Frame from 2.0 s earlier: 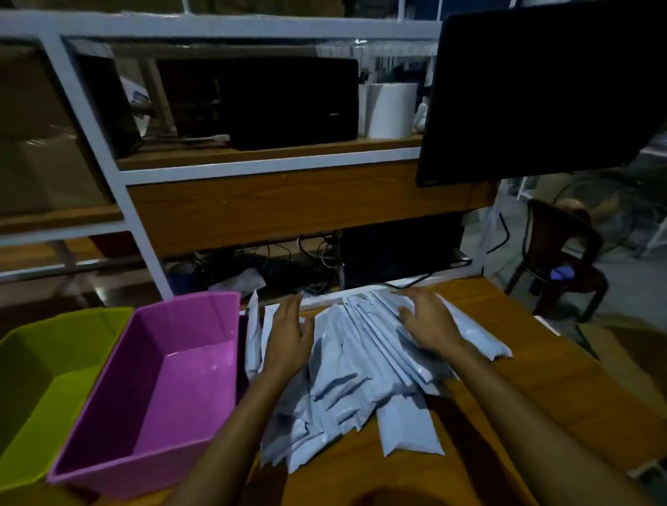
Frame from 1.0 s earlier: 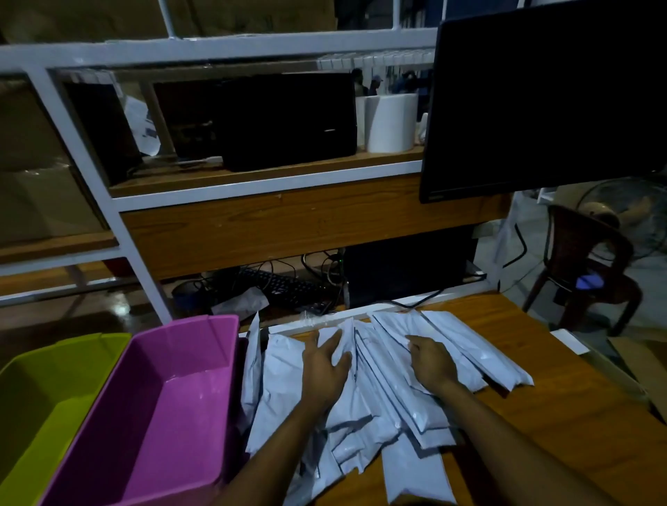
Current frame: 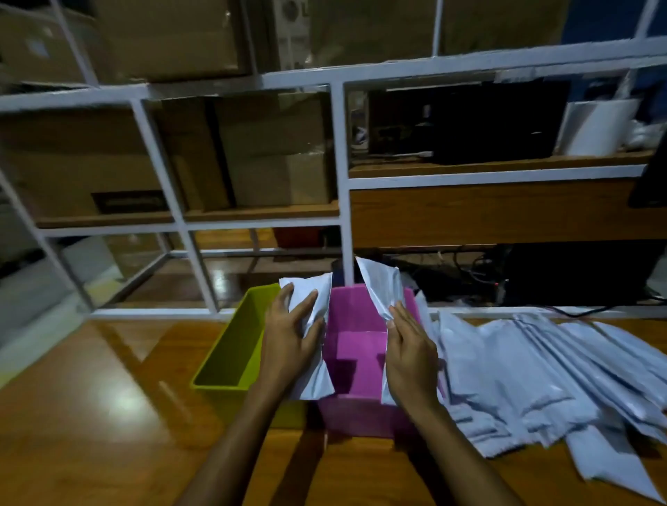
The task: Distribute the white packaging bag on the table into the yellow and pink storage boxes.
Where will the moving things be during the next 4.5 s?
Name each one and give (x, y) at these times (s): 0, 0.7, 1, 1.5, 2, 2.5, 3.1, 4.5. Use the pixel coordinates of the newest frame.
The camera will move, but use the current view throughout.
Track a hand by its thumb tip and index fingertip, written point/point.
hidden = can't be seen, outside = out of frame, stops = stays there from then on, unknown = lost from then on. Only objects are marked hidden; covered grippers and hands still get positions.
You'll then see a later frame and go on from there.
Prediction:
white packaging bag: (308, 336) (241, 332) (252, 337) (262, 369) (260, 366) (261, 359) stops
white packaging bag: (388, 323) (298, 312) (290, 320) (292, 358) (293, 365) (295, 354) stops
left hand: (321, 317)/(315, 292) (254, 315)/(253, 298) (269, 319)/(263, 316) (269, 375)/(270, 338) (271, 377)/(269, 335) (268, 319)/(265, 291) (431, 417)/(424, 378) (543, 348)/(517, 336)
right hand: (391, 325)/(392, 305) (301, 301)/(299, 303) (285, 310)/(285, 314) (286, 364)/(296, 339) (286, 371)/(298, 341) (284, 321)/(295, 298) (488, 432)/(491, 397) (566, 339)/(563, 330)

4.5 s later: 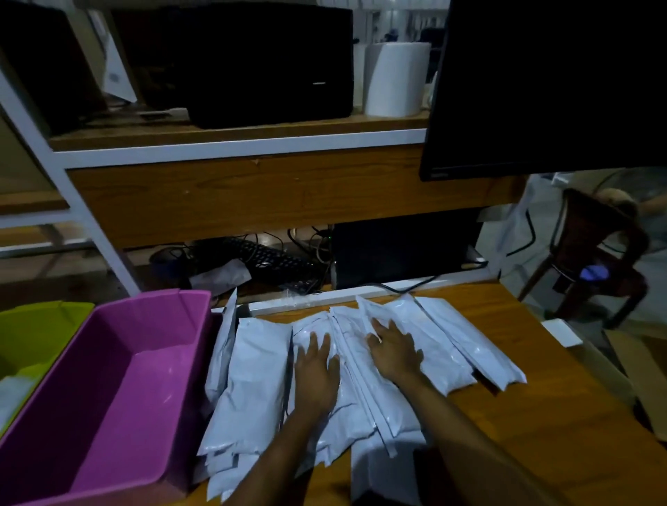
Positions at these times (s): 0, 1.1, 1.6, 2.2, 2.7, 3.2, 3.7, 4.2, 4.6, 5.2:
white packaging bag: (316, 376) (238, 334) (64, 428) (94, 374) (111, 407) (115, 408) (114, 400) stops
white packaging bag: (384, 365) (351, 358) (177, 426) (118, 383) (167, 408) (167, 410) (169, 400) stops
white packaging bag: (250, 386) (250, 386) (250, 386) (250, 386) (250, 386) (250, 386) (250, 386) (250, 386) (250, 386) (268, 388)
white packaging bag: hidden hidden hidden hidden hidden hidden hidden hidden (363, 397) (371, 369)
left hand: (338, 351)/(327, 333) (259, 338)/(269, 303) (81, 431)/(101, 372) (113, 379)/(122, 356) (133, 389)/(146, 371) (126, 415)/(142, 388) (83, 390)/(82, 342) (214, 475)/(215, 417) (278, 383)/(274, 349) (282, 381)/(285, 354)
right hand: (370, 331)/(375, 318) (332, 352)/(353, 326) (159, 419)/(191, 375) (102, 364)/(121, 360) (167, 438)/(170, 372) (165, 435)/(169, 374) (90, 404)/(115, 347) (246, 503)/(261, 438) (362, 383)/(374, 342) (369, 366)/(365, 342)

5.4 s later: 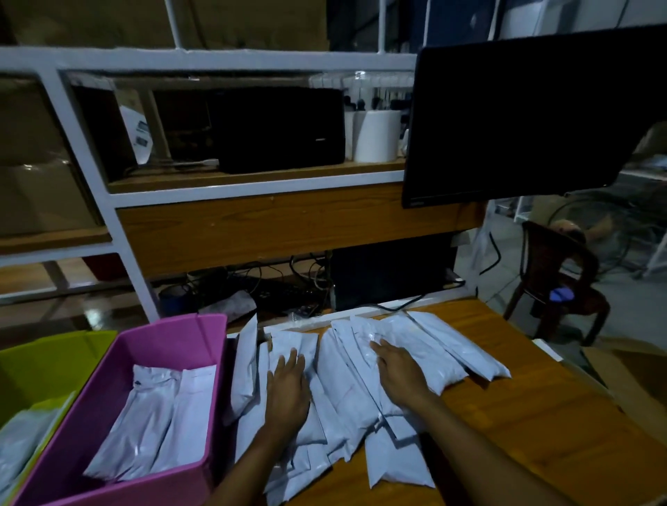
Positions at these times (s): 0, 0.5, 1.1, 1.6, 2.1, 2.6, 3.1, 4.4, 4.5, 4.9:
white packaging bag: (292, 386) (265, 380) outside outside outside outside (1, 460) (1, 443) stops
white packaging bag: (386, 365) (370, 352) (177, 499) outside (26, 418) (42, 440) (61, 446) (45, 426) stops
left hand: (298, 377)/(301, 355) (280, 374)/(287, 327) outside/(92, 436) outside outside/(9, 401) outside/(35, 411) outside/(36, 408) outside/(149, 477) outside/(200, 450) (318, 401)/(301, 362)
right hand: (381, 357)/(371, 339) (368, 359)/(367, 327) (169, 497)/(186, 430) outside (13, 409)/(29, 397) (21, 472)/(48, 396) (34, 496)/(64, 409) outside/(226, 505) outside/(276, 482) (367, 410)/(379, 376)

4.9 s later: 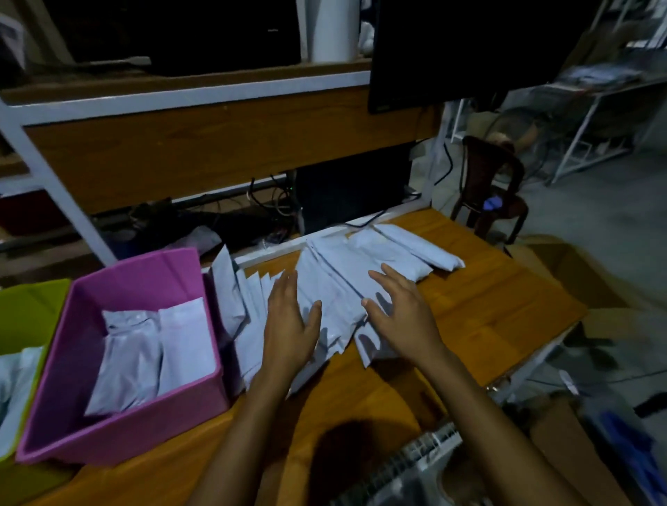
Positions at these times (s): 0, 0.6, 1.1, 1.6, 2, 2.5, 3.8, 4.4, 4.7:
white packaging bag: (325, 308) (335, 295) (331, 288) (316, 246) (282, 248) (130, 358) (134, 352) stops
white packaging bag: (354, 276) (363, 269) (364, 270) (365, 255) (358, 264) (255, 355) (186, 344) (183, 338) (183, 338)
left hand: (319, 298)/(295, 270) (328, 272)/(328, 285) (333, 274)/(318, 264) (315, 240)/(305, 222) (283, 246)/(266, 219) (140, 348)/(119, 305) (151, 340)/(133, 313) (198, 339)/(178, 299) (313, 337)/(301, 303)
right hand: (365, 296)/(371, 269) (347, 263)/(349, 246) (350, 268)/(346, 253) (356, 233)/(356, 220) (345, 235)/(346, 209) (232, 317)/(231, 273) (158, 330)/(169, 299) (269, 331)/(275, 286) (378, 330)/(378, 292)

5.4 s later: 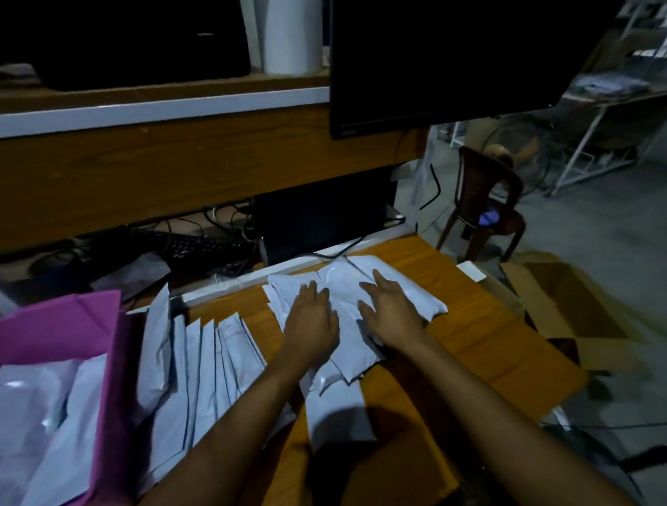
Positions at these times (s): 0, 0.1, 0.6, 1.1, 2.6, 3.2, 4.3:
white packaging bag: (318, 323) (320, 322) (311, 313) (297, 294) outside outside outside
white packaging bag: (354, 297) (352, 296) (352, 318) (351, 290) outside outside outside
left hand: (334, 308)/(322, 288) (342, 311)/(318, 293) (323, 315)/(306, 294) (298, 291)/(291, 267) outside outside outside
right hand: (360, 299)/(363, 278) (356, 297)/(356, 279) (349, 323)/(340, 308) (351, 289)/(345, 278) outside outside outside

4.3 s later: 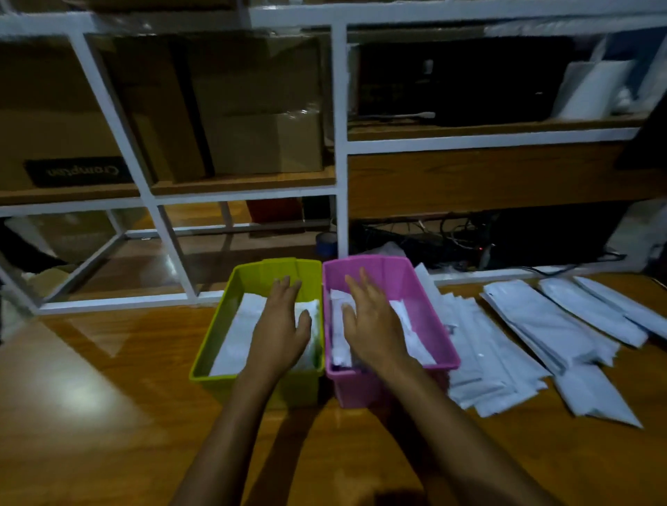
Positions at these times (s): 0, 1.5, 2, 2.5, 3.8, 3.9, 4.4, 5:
white packaging bag: (537, 321) (530, 325) (526, 335) (531, 325) (460, 346) (440, 347) (360, 307) (355, 338)
white packaging bag: (625, 306) (648, 317) (608, 322) (609, 320) (551, 348) (525, 350) (403, 299) (393, 340)
left hand: (308, 307)/(299, 277) (565, 302)/(526, 284) (563, 308)/(536, 292) (559, 297)/(541, 285) (489, 337)/(481, 300) (467, 337)/(459, 300) (377, 288)/(373, 273) (376, 322)/(358, 301)
right hand: (345, 302)/(348, 273) (625, 302)/(626, 288) (617, 314)/(604, 299) (622, 318)/(608, 293) (573, 342)/(558, 309) (543, 343)/(530, 309) (408, 295)/(404, 269) (378, 332)/(384, 307)

